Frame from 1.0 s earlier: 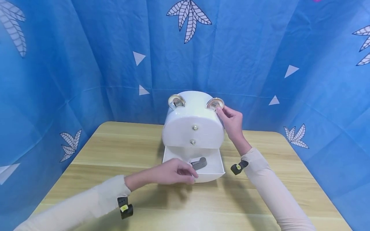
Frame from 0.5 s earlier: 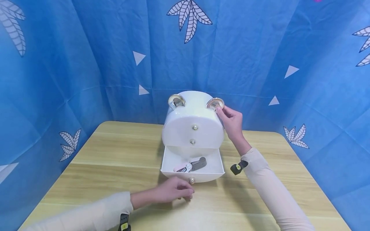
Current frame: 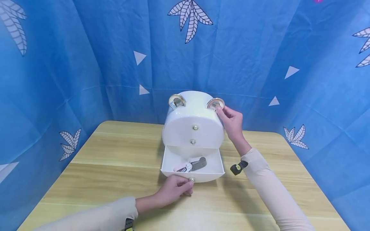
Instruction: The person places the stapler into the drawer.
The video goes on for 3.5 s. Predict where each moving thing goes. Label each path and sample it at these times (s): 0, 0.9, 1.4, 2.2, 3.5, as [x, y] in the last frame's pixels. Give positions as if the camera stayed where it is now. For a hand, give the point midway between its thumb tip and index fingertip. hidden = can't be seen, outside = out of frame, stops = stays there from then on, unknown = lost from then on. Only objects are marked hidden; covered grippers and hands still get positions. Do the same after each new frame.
white plastic drawer with knob: [193, 171] [192, 170] [193, 169] [192, 163] [191, 155]
left hand: [191, 188] [192, 185] [191, 184] [191, 176] [190, 164]

